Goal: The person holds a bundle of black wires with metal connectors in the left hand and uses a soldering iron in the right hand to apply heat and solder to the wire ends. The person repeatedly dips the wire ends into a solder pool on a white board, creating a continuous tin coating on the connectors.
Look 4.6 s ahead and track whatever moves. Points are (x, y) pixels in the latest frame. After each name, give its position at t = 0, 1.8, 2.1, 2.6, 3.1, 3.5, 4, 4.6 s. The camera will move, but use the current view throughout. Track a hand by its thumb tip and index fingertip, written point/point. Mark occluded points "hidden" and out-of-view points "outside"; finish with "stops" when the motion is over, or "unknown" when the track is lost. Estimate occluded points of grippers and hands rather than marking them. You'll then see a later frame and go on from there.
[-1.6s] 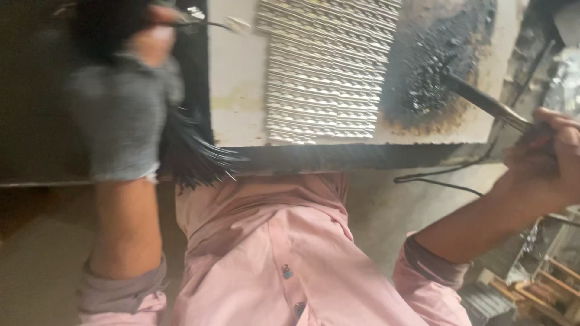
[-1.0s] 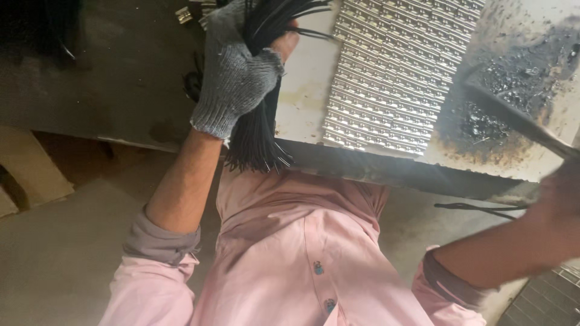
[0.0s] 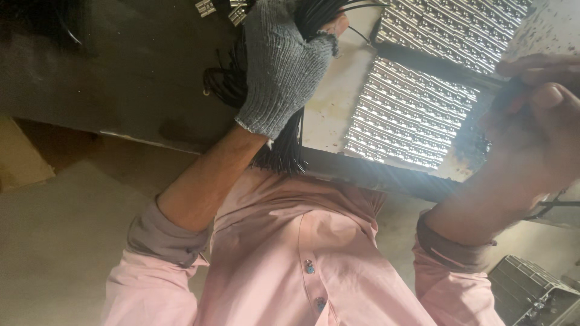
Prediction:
bundle of black wires with metal connectors: (281, 65) (281, 64) (283, 52) (284, 51) (282, 53) (250, 57) (272, 56) (287, 45)
soldering iron with black and red handle: (517, 91) (566, 181) (529, 131) (518, 75) (512, 66) outside outside (541, 71)
left hand: (345, 16)/(332, 24) (326, 33)/(320, 29) (355, 1)/(340, 11) (350, 10)/(336, 5) (349, 4)/(341, 4) (282, 11)/(275, 48) (317, 19)/(298, 46) outside
right hand: (546, 97)/(521, 94) outside/(576, 183) (560, 148)/(534, 136) (553, 81)/(528, 81) (550, 100)/(530, 92) outside outside outside/(562, 67)

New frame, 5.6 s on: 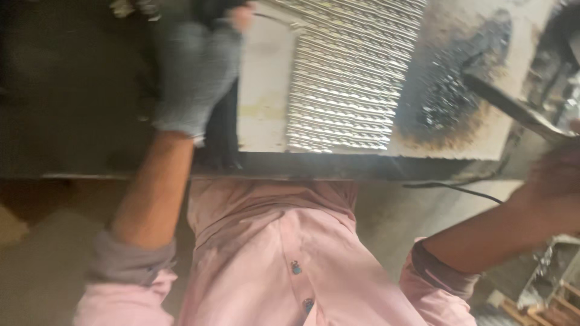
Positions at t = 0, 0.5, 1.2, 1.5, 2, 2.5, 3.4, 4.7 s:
bundle of black wires with metal connectors: (208, 59) (153, 119) (219, 152) (224, 151) (228, 150) (224, 148) (217, 144) (203, 142)
soldering iron with black and red handle: (564, 140) (535, 145) (412, 185) (405, 177) (439, 170) (546, 158) (414, 169) (533, 158)
left hand: (241, 18)/(241, 22) (180, 90)/(154, 75) (259, 142)/(261, 131) (267, 141)/(262, 128) (257, 142)/(260, 133) (200, 123)/(194, 121) (262, 124)/(252, 120) (216, 117)/(221, 110)
right hand: outside/(570, 145) (558, 158)/(545, 153) (422, 182)/(426, 189) (423, 178)/(420, 186) (477, 174)/(470, 167) (573, 157)/(568, 153) (430, 167)/(429, 170) (553, 166)/(543, 155)

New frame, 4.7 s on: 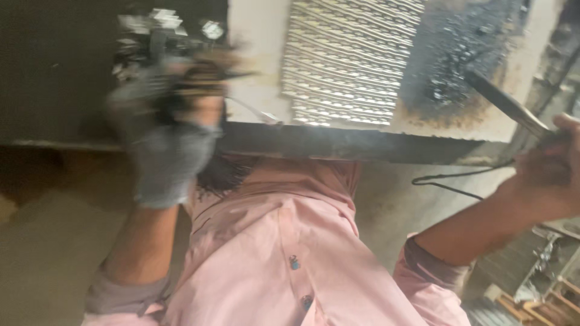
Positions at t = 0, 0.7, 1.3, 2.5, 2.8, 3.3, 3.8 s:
bundle of black wires with metal connectors: (186, 109) (193, 100) (203, 101) (212, 101) (208, 99) (186, 90) (213, 90)
soldering iron with black and red handle: (551, 140) (439, 146) (429, 145) (410, 163) (554, 137) (554, 128) (423, 134)
left hand: (201, 81)/(206, 72) (250, 78)/(239, 73) (248, 79)/(256, 77) (259, 84)/(255, 72) (246, 82)/(247, 78) (221, 56)/(215, 54) (265, 62)/(258, 58)
right hand: (574, 149)/(562, 137) (469, 150)/(462, 148) (457, 144)/(449, 148) (441, 165)/(437, 156) outside/(570, 139) outside/(565, 127) (453, 133)/(449, 135)

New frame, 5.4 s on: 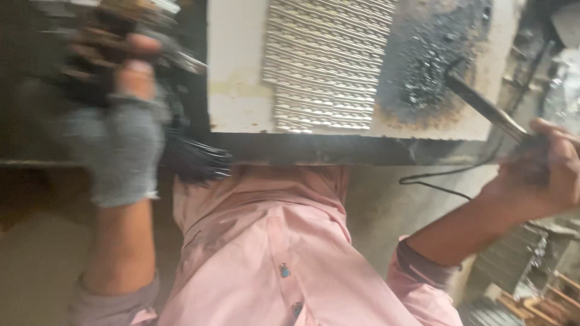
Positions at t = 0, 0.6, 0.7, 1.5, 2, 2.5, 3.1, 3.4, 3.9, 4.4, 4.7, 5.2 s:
bundle of black wires with metal connectors: (127, 95) (175, 102) (175, 95) (187, 86) (186, 92) (187, 93) (140, 87) (156, 82) (184, 88) (193, 85) (191, 85) (161, 80)
soldering iron with black and red handle: (535, 145) (526, 129) (528, 132) (428, 128) (382, 109) (389, 108) (526, 129) (518, 129) (421, 120) (385, 97) (388, 90) (521, 137)
left hand: (148, 55)/(140, 41) (204, 64)/(191, 78) (204, 64)/(198, 65) (235, 66)/(216, 62) (230, 59)/(219, 63) (229, 62)/(217, 64) (153, 54)/(134, 37) (181, 47)/(175, 43) (236, 55)/(223, 57) (238, 53)/(225, 56) (236, 53)/(225, 55) (192, 59)/(191, 39)
right hand: (561, 151)/(544, 140) (542, 121)/(532, 124) (543, 125)/(532, 122) (441, 124)/(436, 116) (388, 104)/(397, 103) (424, 114)/(417, 113) (560, 134)/(545, 129) (547, 135)/(535, 128) (453, 118)/(441, 119) (404, 88)/(411, 86) (421, 93)/(422, 91) (548, 145)/(531, 141)

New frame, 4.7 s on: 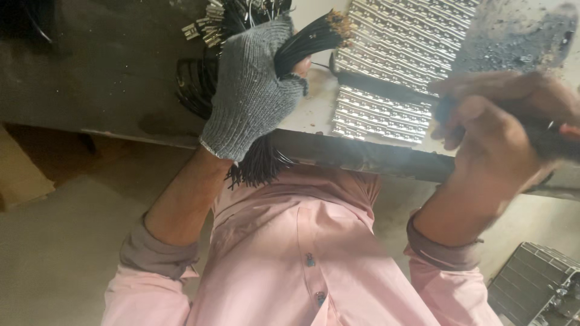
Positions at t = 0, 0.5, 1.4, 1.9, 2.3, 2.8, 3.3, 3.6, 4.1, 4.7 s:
bundle of black wires with metal connectors: (261, 81) (244, 77) (256, 74) (264, 72) (264, 73) (225, 61) (256, 68) (266, 63) (270, 61) (267, 66)
soldering iron with black and red handle: (450, 109) (577, 171) (501, 150) (459, 99) (451, 98) outside (561, 152) (475, 105) (479, 87) (476, 90)
left hand: (307, 56)/(297, 57) (273, 60)/(275, 42) (299, 47)/(298, 40) (314, 37)/(306, 43) (310, 41)/(306, 46) (261, 26)/(265, 22) (308, 43)/(302, 40) (320, 33)/(307, 37) (320, 37)/(303, 39) (321, 42)/(306, 33)
right hand: (487, 117)/(486, 115) outside (537, 154)/(521, 152) (483, 95)/(491, 87) (486, 95)/(482, 89) outside outside/(572, 148) (511, 106)/(509, 101) (511, 81)/(494, 77) (510, 94)/(493, 85)

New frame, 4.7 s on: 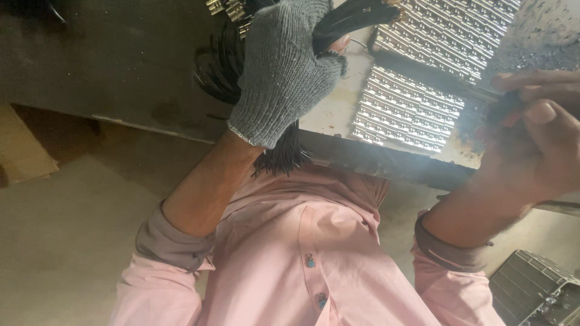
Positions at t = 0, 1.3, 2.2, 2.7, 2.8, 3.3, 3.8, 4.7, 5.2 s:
bundle of black wires with metal connectors: (288, 62) (292, 56) (281, 51) (284, 52) (285, 53) (290, 51) (268, 45) (299, 31) (299, 33)
soldering iron with black and red handle: (506, 104) outside (537, 135) (507, 86) (501, 91) outside outside (527, 85) (515, 65)
left hand: (347, 41)/(333, 30) (335, 31)/(330, 38) (343, 16)/(334, 22) (337, 14)/(333, 14) (342, 17)/(332, 20) (330, 14)/(336, 12) (295, 11)/(290, 12) outside outside
right hand: (543, 111)/(525, 100) outside (572, 147)/(551, 135) (541, 88)/(525, 85) (533, 94)/(528, 87) outside outside (573, 88)/(540, 89) (557, 77)/(535, 77)

